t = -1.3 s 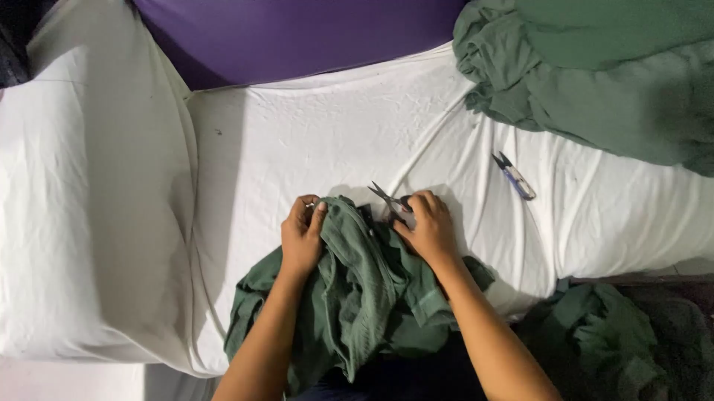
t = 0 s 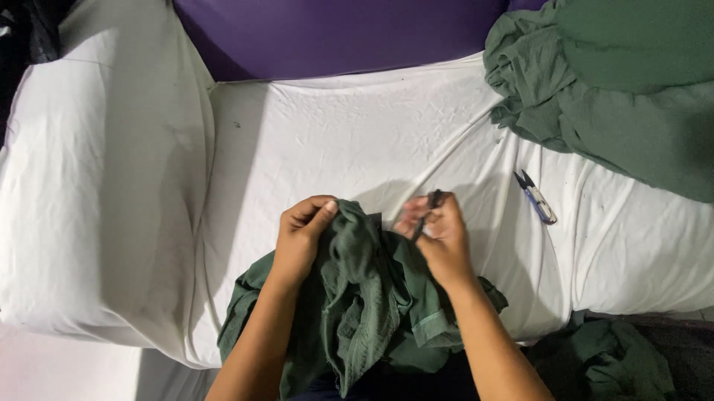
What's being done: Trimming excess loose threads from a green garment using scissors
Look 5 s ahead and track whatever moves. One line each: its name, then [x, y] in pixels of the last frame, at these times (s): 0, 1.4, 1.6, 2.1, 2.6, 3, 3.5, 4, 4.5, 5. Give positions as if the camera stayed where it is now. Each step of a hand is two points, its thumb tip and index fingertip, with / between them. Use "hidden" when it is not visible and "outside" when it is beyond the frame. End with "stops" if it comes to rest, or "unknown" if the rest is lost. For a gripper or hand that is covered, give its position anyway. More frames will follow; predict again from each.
black-handled scissors: [426, 212] [389, 219] [398, 229] [384, 241] [391, 230] [354, 212] [376, 197] [379, 241] [373, 229] [413, 219]
left hand: [336, 201]/[343, 203] [357, 224]/[359, 220] [350, 220]/[352, 220] [348, 222]/[352, 223] [345, 226]/[348, 224] [355, 227]/[357, 226] [353, 229]/[355, 229] [352, 232]/[353, 226] [348, 230]/[353, 234] [351, 265]/[350, 246]
right hand: [396, 223]/[420, 204] [370, 227]/[383, 220] [384, 236]/[408, 231] [388, 259]/[406, 250] [383, 250]/[405, 244] [359, 228]/[357, 211] [369, 214]/[379, 200] [380, 253]/[394, 247] [362, 246]/[379, 241] [393, 224]/[413, 217]

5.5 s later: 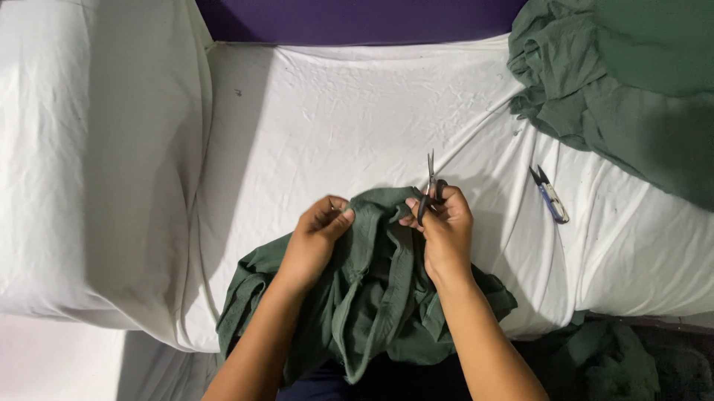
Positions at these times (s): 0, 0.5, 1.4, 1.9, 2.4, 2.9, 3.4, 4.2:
black-handled scissors: [431, 187] [429, 162] [406, 191] [403, 198] [406, 199] [414, 227] [398, 271] [383, 271]
left hand: [350, 214]/[354, 218] [341, 196]/[345, 200] [339, 171]/[339, 165] [364, 217]/[354, 185] [373, 224]/[372, 201] [375, 218]/[373, 214] [364, 218]/[364, 224] [362, 225]/[361, 232]
right hand: [409, 197]/[428, 197] [406, 170]/[425, 168] [375, 197]/[396, 190] [378, 208]/[393, 200] [381, 206]/[401, 199] [381, 222]/[403, 222] [393, 282]/[387, 315] [378, 270]/[378, 300]

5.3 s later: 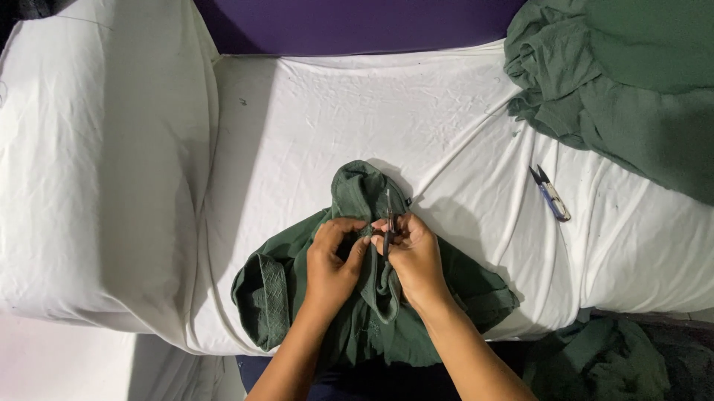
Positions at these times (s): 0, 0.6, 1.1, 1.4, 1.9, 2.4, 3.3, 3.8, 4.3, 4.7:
black-handled scissors: [389, 223] [394, 231] [392, 231] [390, 234] [405, 232] [382, 278] [378, 267] [396, 234] [414, 231] [428, 227]
left hand: [366, 237]/[363, 228] [353, 228]/[356, 229] [359, 224]/[361, 226] [363, 225]/[364, 225] [363, 229]/[363, 234] [361, 230]/[360, 240] [362, 233]/[364, 242] [357, 230]/[361, 233] [384, 239]/[375, 222] [345, 225]/[351, 231]
right hand: [369, 238]/[380, 230] [370, 239]/[382, 234] [369, 237]/[381, 233] [368, 238]/[380, 234] [378, 236]/[394, 234] [378, 289]/[379, 323] [369, 272]/[380, 308] [380, 243]/[396, 238] [386, 241]/[400, 234] [394, 239]/[408, 232]

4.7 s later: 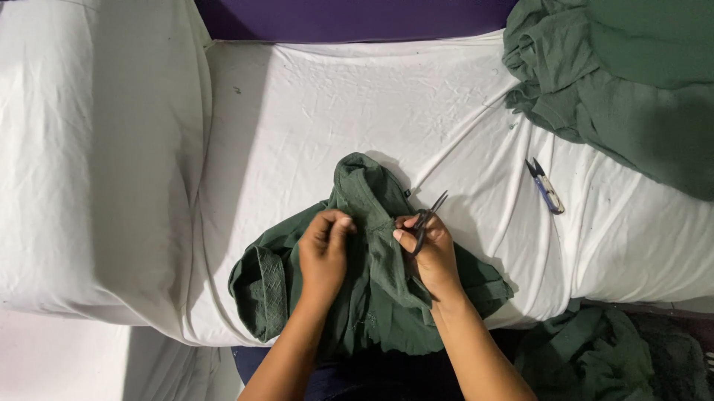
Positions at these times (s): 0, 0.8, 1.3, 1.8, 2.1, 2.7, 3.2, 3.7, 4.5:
black-handled scissors: [426, 219] [424, 217] [405, 272] [404, 266] [406, 261] [408, 258] [419, 235] [427, 229] [405, 265]
left hand: [344, 217]/[350, 224] [372, 223]/[373, 225] [370, 224]/[373, 229] [368, 223]/[372, 230] [372, 228]/[376, 234] [374, 231]/[378, 238] [351, 226]/[358, 232] [384, 231]/[381, 231] [368, 224]/[373, 233]
right hand: [392, 231]/[406, 224] [393, 232]/[408, 224] [399, 284]/[413, 314] [399, 277]/[413, 311] [402, 271]/[410, 304] [403, 265]/[414, 296] [392, 236]/[412, 233] [396, 239]/[416, 235] [400, 277]/[419, 307]

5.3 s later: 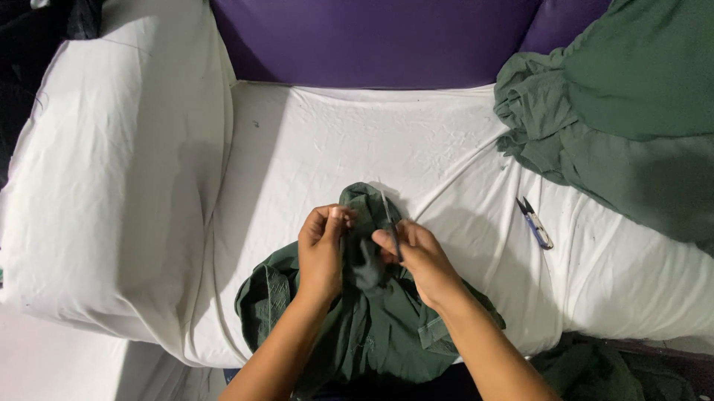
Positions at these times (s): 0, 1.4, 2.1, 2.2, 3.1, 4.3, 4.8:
green garment with black tag: [368, 292] [343, 276] [371, 281] [367, 282] [371, 260] [366, 288] [367, 284]
black-handled scissors: [392, 228] [428, 231] [456, 220] [456, 222] [488, 140] [441, 230] [476, 253]
left hand: [337, 207]/[350, 214] [338, 299]/[305, 263] [344, 259]/[323, 228] [305, 263]/[294, 236] [341, 360]/[336, 327] [352, 265]/[352, 229] [363, 236]/[364, 237]
right hand: [374, 229]/[383, 248] [408, 233]/[421, 235] [409, 243]/[425, 239] [422, 221]/[440, 225] [440, 149]/[447, 143] [409, 237]/[409, 224] [434, 245]/[457, 252]

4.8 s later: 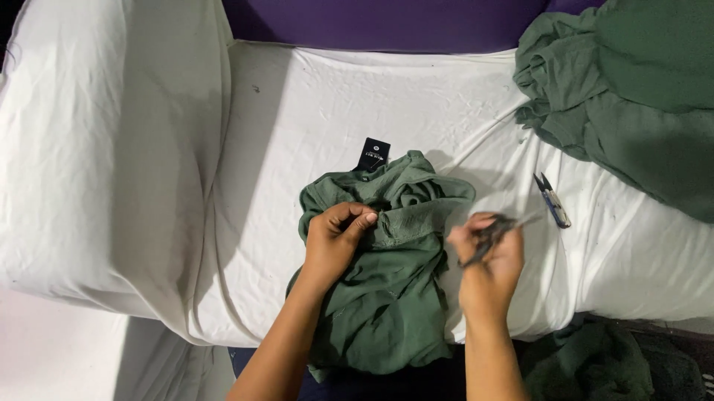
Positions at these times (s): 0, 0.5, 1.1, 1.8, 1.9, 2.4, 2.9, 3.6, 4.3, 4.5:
black-handled scissors: [498, 232] [426, 254] [416, 271] [402, 277] [400, 274] [395, 273] [470, 217] [440, 239] [415, 242] [395, 245]
left hand: [374, 213]/[375, 213] [391, 241]/[386, 232] [349, 223]/[352, 228] [358, 235]/[363, 240] [360, 239]/[365, 246] [357, 245]/[364, 251] [250, 244]/[272, 265] [389, 241]/[379, 215] [372, 230]/[365, 219] [371, 231]/[363, 219]
right hand: [451, 223]/[477, 230] [409, 264]/[401, 273] [411, 290]/[391, 256] [406, 281]/[397, 315] [404, 279]/[394, 312] [397, 279]/[397, 310] [442, 224]/[437, 224] [414, 235]/[419, 237] [387, 237]/[401, 238] [377, 236]/[387, 234]

